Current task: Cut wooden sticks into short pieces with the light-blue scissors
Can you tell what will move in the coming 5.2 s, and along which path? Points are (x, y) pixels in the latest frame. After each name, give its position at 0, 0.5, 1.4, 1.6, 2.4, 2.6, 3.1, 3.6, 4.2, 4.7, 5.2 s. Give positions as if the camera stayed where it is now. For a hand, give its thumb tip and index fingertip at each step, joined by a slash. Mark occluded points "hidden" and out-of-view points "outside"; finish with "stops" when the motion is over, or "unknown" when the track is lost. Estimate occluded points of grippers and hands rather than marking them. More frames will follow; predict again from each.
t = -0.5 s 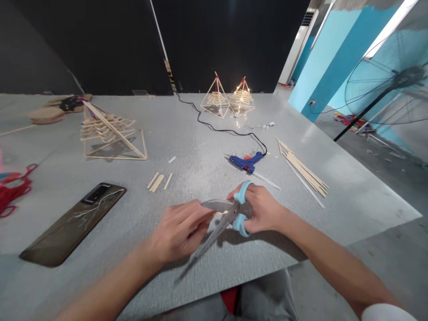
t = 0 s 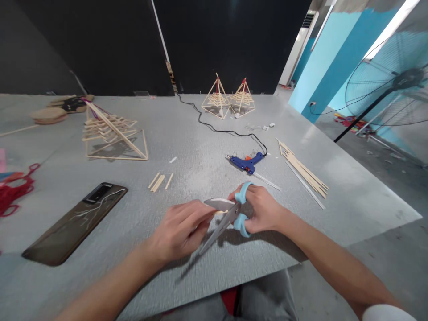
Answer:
light-blue scissors: (231, 213) (232, 214) (232, 205) (232, 204) (265, 189) (369, 194) outside (254, 184) (245, 196) (239, 205) (238, 207)
short wooden stick: (220, 213) (221, 213) (218, 216) (219, 214) (218, 206) (216, 203) (207, 197) (203, 195) (201, 214) (201, 216) (202, 222)
left hand: (205, 213)/(219, 215) (205, 214)/(220, 215) (212, 218)/(221, 220) (212, 219)/(223, 221) (211, 215)/(225, 212) (209, 211)/(222, 215) (210, 205)/(217, 208) (195, 200)/(208, 195) (193, 210)/(204, 220) (191, 214)/(203, 221) (199, 220)/(207, 230)
right hand: (234, 220)/(230, 205) (238, 218)/(236, 209) (239, 215)/(249, 210) (238, 215)/(247, 209) (252, 228)/(260, 215) (343, 209)/(325, 214) (366, 184)/(356, 198) (242, 190)/(248, 186) unknown

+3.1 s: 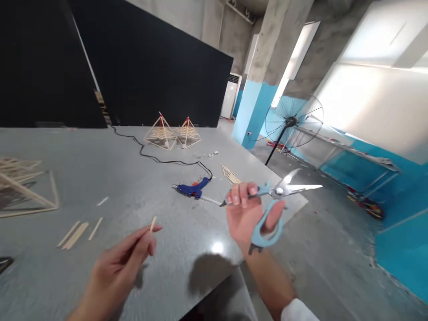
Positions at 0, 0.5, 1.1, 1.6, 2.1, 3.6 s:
light-blue scissors: (276, 196) (201, 203) (195, 217) (190, 229) (190, 230) (192, 206)
short wooden stick: (152, 226) (149, 223) (145, 243) (144, 245) (145, 251) (102, 222)
left hand: (154, 231)/(164, 235) (138, 231)/(152, 223) (135, 238)/(149, 247) (133, 242)/(146, 248) (142, 245)/(151, 255) (182, 247)/(165, 208)
right hand: (244, 187)/(253, 196) (190, 211)/(195, 207) unknown

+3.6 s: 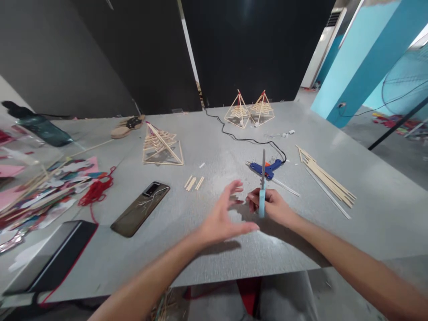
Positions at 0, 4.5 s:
light-blue scissors: (263, 188) (232, 185)
left hand: (253, 224)/(238, 184) (230, 195)/(226, 184)

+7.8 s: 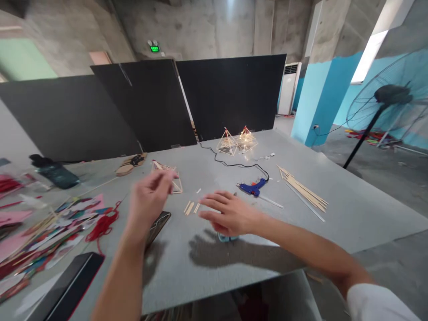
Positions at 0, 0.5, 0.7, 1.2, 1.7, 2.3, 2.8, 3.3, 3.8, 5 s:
light-blue scissors: (227, 235) (228, 222) (232, 222) (243, 215) (244, 211) (242, 214) (302, 239) (351, 197) (334, 197) (324, 193)
bunch of short wooden sticks: (189, 208) (188, 207) (190, 207) (195, 206) (205, 211) (208, 208) (207, 209) (209, 209) (211, 210) (217, 208)
right hand: (208, 222)/(196, 216) (227, 230)/(228, 228) (228, 230)/(232, 228) (234, 218)/(242, 220) (238, 212)/(245, 216) (251, 227)/(247, 215) (321, 251)/(314, 238) (349, 204)/(353, 199) (303, 189)/(303, 182) (219, 212)/(219, 214)

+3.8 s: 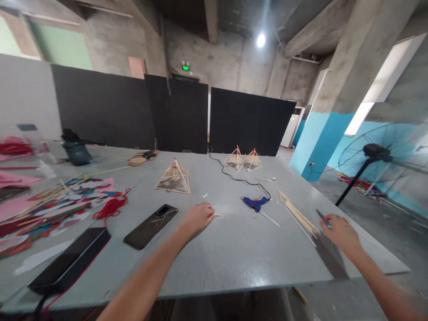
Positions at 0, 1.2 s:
light-blue scissors: (328, 223) (319, 218)
left hand: (215, 219)/(215, 211) (219, 219)/(224, 212)
right hand: (302, 212)/(302, 206) (223, 219)/(222, 220)

